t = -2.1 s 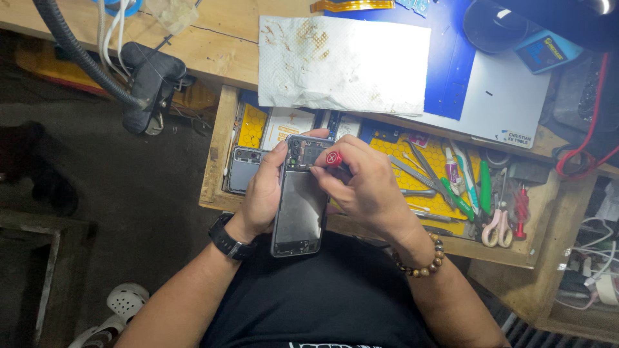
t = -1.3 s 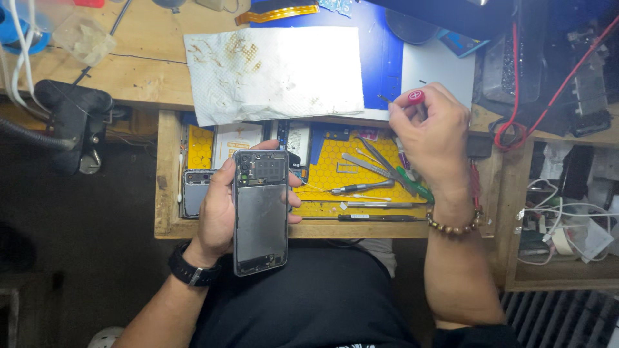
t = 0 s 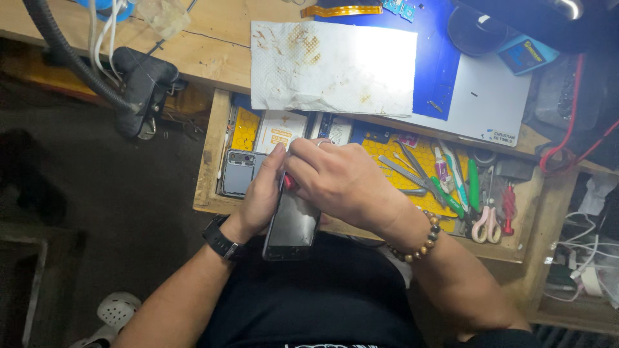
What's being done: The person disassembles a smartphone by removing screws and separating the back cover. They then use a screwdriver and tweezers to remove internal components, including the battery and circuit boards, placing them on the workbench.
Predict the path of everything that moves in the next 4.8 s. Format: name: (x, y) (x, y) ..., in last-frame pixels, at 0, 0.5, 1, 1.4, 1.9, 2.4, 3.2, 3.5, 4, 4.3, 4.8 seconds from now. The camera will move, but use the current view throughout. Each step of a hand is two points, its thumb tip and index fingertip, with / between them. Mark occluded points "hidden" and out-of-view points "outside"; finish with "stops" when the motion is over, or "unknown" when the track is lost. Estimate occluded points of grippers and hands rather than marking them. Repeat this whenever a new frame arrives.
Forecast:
silver precision screwdriver with red cap: (289, 180) (290, 187) (462, 112) (484, 102) (382, 173) (355, 170) (346, 160) (351, 153) (354, 157) (357, 159) (360, 163)
left hand: (279, 146)/(319, 151) (277, 141)/(329, 145) (276, 139)/(329, 141) (277, 142)/(326, 141) (284, 140)/(328, 135) (281, 143)/(318, 129) (288, 143)/(323, 131) (289, 143)/(327, 132) stops
right hand: (291, 183)/(297, 169) (300, 185)/(306, 173) (441, 107)/(445, 110) (465, 95)/(464, 94) (379, 177)/(394, 162) (334, 168)/(346, 159) (335, 170)/(321, 143) (325, 168)/(323, 135) (332, 169)/(324, 136) (339, 172)/(330, 144) (354, 170)/(360, 157)

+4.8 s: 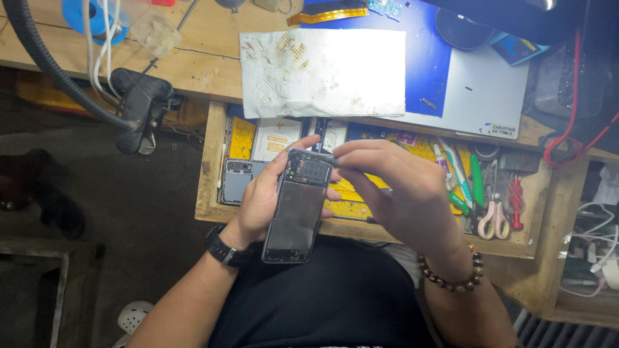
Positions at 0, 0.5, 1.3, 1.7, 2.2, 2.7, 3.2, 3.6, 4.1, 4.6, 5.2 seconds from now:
silver precision screwdriver with red cap: (346, 165) (493, 123) (484, 141) (480, 151) (348, 176) (330, 174) (341, 168) (341, 167) (331, 165) hidden hidden
right hand: (342, 173)/(346, 159) (493, 123)/(497, 114) (469, 135)/(450, 104) (469, 145)/(471, 127) (345, 180)/(352, 173) (322, 187)/(329, 179) (335, 172)/(343, 168) (334, 175)/(341, 168) (338, 177)/(329, 160) (338, 176)/(326, 154) (336, 176)/(327, 154)

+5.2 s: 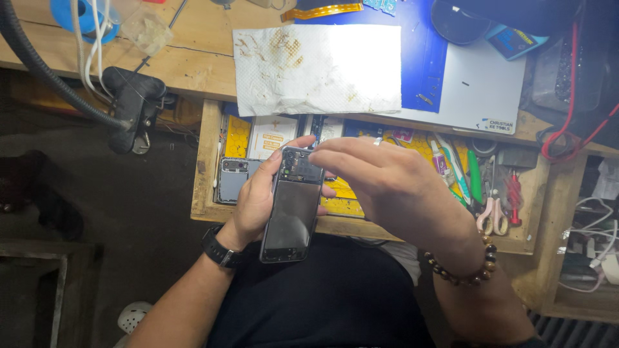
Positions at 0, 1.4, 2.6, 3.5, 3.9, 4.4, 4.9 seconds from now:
silver precision screwdriver with red cap: hidden (479, 108) (370, 176) (348, 163) (347, 164) stops
right hand: (330, 174)/(321, 151) (471, 106)/(471, 90) (362, 179)/(369, 172) (356, 170)/(344, 156) (346, 169)/(338, 153) (350, 172)/(340, 148) (344, 176)/(339, 156)

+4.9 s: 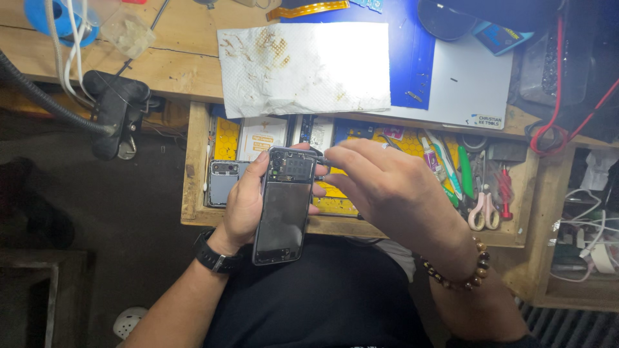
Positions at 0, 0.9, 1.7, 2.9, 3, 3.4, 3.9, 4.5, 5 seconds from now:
opened smartphone with gray frame: (284, 206) (286, 208) (285, 208) (271, 161) (263, 157) (250, 150) (247, 150) (254, 151) (254, 149)
silver precision screwdriver with red cap: (334, 167) (487, 99) hidden (333, 199) (336, 196) (365, 202) (350, 206) (339, 202) (342, 201)
left hand: (262, 152)/(308, 144) (263, 152)/(309, 145) (262, 152)/(309, 145) (223, 145)/(302, 141) (218, 146)/(286, 132) (203, 139)/(267, 118) (199, 145)/(263, 116) (214, 148)/(271, 118) (219, 148)/(273, 123)
right hand: (334, 176)/(328, 156) (481, 97)/(487, 87) (458, 107)/(433, 82) (322, 203)/(312, 187) (334, 202)/(322, 182) (365, 211)/(364, 199) (338, 209)/(348, 200) (334, 208)/(330, 195) (337, 208)/(334, 191)

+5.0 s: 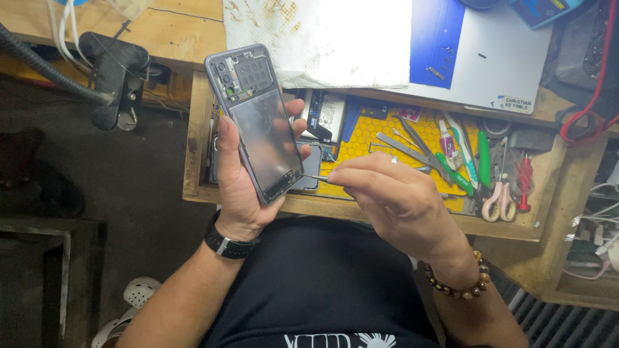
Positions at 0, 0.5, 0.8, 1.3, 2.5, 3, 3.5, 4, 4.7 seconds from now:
left hand: (217, 122)/(278, 97) (213, 118)/(276, 95) (217, 121)/(274, 97) (217, 119)/(275, 96) (221, 120)/(288, 105) (226, 122)/(286, 103) (224, 117)/(287, 100) (224, 113)/(287, 97) (218, 107)/(282, 94)
right hand: (343, 192)/(340, 173) (338, 199)/(339, 174) (342, 195)/(341, 173) (342, 187)/(345, 176) (343, 189)/(349, 171) (343, 188)/(340, 166) (344, 190)/(343, 167) (343, 186)/(341, 168) (334, 198)/(338, 187)

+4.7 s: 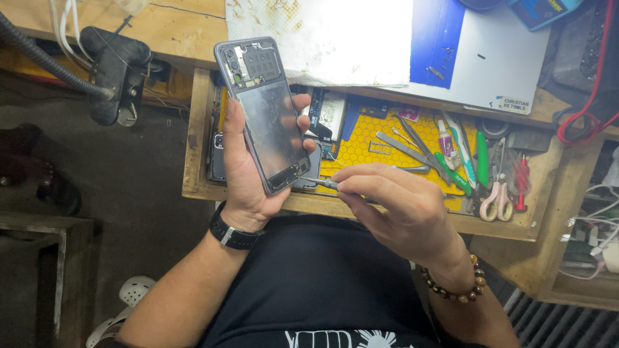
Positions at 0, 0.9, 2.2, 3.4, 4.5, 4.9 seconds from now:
silver precision screwdriver with red cap: (350, 189) (351, 185) (342, 195) (340, 189) (337, 192) (324, 202)
right hand: (339, 195)/(343, 185) (338, 192)/(340, 175) (335, 201)/(337, 192) (329, 204)/(332, 182) (333, 200)/(335, 190) (318, 208)/(320, 200)

